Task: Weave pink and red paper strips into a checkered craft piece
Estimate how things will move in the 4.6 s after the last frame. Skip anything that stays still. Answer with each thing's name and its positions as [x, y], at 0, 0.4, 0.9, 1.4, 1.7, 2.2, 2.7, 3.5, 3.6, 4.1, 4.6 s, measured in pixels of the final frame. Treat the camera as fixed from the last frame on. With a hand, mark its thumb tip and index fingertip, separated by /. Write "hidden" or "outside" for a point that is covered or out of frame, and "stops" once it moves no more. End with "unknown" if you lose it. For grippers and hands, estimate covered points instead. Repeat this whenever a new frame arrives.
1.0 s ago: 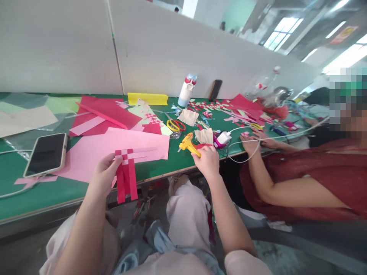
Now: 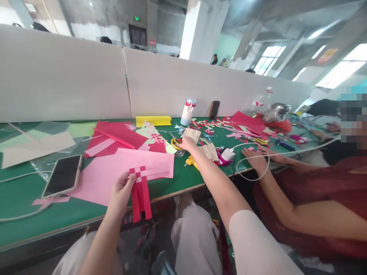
woven pink and red paper strips: [139, 177] [140, 178] [140, 178] [107, 173] [98, 176] [93, 184] [86, 184] stops
yellow and red handled scissors: [178, 143] [177, 142] [174, 144] [141, 170] [129, 189] [132, 198] [131, 199] [129, 195] [129, 195] [126, 200] [121, 198]
left hand: [138, 173]/[140, 173] [140, 172]/[142, 172] [140, 172]/[141, 173] [101, 172]/[103, 173] [94, 175]/[94, 175] [91, 183]/[87, 184] [85, 184]/[84, 182] [92, 186]/[88, 186] [92, 186]/[88, 187] [93, 183]/[90, 183] [92, 180]/[90, 180]
right hand: [177, 144]/[181, 142] [178, 145]/[180, 141] [179, 150]/[177, 149] [140, 184]/[136, 179] [132, 203]/[130, 199] [131, 214]/[130, 206] [132, 213]/[131, 203] [132, 208]/[131, 188] [133, 206]/[131, 188] [126, 208]/[125, 204] [122, 207]/[126, 207]

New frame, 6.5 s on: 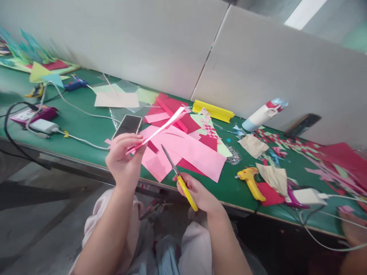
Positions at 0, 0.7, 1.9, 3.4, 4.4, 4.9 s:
woven pink and red paper strips: [148, 138] [177, 160] [174, 155] [153, 144] stops
yellow and red handled scissors: [179, 177] [207, 162] [209, 160] [187, 178] [184, 178] [184, 180]
left hand: [147, 144]/[142, 141] [180, 170]/[187, 174] [181, 159]/[177, 160] [159, 148]/[156, 147] [161, 151]/[158, 148] [165, 152]/[163, 150]
right hand: [175, 186]/[174, 183] [192, 165]/[198, 170] [195, 158]/[197, 160] [184, 183]/[180, 179] [180, 184]/[180, 172] [182, 186]/[177, 184]

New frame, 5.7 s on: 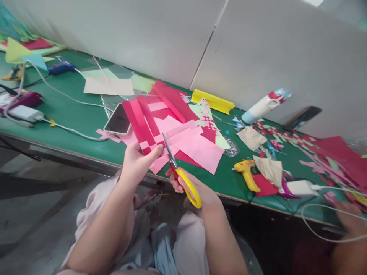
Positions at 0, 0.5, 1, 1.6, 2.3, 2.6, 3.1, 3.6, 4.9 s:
woven pink and red paper strips: [150, 136] [150, 136] [150, 136] [152, 136] [152, 136] [152, 136] [149, 134] [161, 142] [171, 149]
yellow and red handled scissors: [178, 170] [178, 170] [177, 170] [177, 170] [177, 169] [177, 169] [180, 170] [208, 157] [224, 155]
left hand: [163, 145]/[159, 143] [162, 146]/[159, 144] [163, 145]/[159, 143] [163, 146]/[160, 145] [164, 146]/[162, 145] [165, 146]/[162, 145] [159, 139]/[156, 139] [172, 149]/[168, 148] [180, 158]/[175, 157]
right hand: [176, 177]/[171, 178] [176, 178]/[170, 177] [177, 177]/[169, 178] [176, 177]/[169, 178] [177, 177]/[172, 180] [177, 177]/[172, 180] [179, 177]/[172, 177] [191, 164]/[195, 160] [200, 154]/[208, 154]

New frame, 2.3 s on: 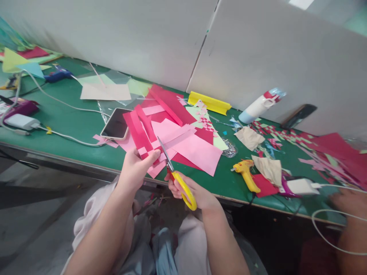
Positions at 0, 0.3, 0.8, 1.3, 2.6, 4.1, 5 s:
woven pink and red paper strips: [148, 141] [148, 141] [144, 139] [157, 146] [168, 153] [161, 144] [171, 156]
yellow and red handled scissors: [174, 173] [175, 173] [177, 173] [205, 160] [221, 157] [190, 172] [211, 159]
left hand: [160, 150]/[158, 148] [161, 150]/[158, 149] [155, 143]/[152, 144] [167, 153]/[164, 152] [176, 162]/[172, 160] [149, 153]/[155, 146] [158, 161]/[176, 157]
right hand: [175, 181]/[169, 184] [174, 181]/[169, 184] [177, 181]/[169, 181] [188, 167]/[192, 163] [197, 156]/[206, 156] [188, 177]/[178, 175] [195, 164]/[198, 155]

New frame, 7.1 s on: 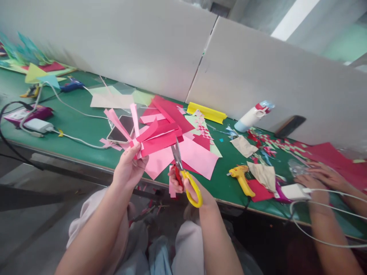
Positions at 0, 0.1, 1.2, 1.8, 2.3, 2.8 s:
woven pink and red paper strips: [143, 139] [144, 139] [141, 143] [136, 142] [137, 141] [140, 142]
yellow and red handled scissors: [183, 173] [184, 174] [190, 177] [186, 175] [185, 177] hidden
left hand: [141, 142]/[139, 140] [141, 143]/[140, 140] [133, 147]/[132, 145] [131, 144]/[130, 143] [134, 142]/[130, 145] [138, 145]/[133, 149]

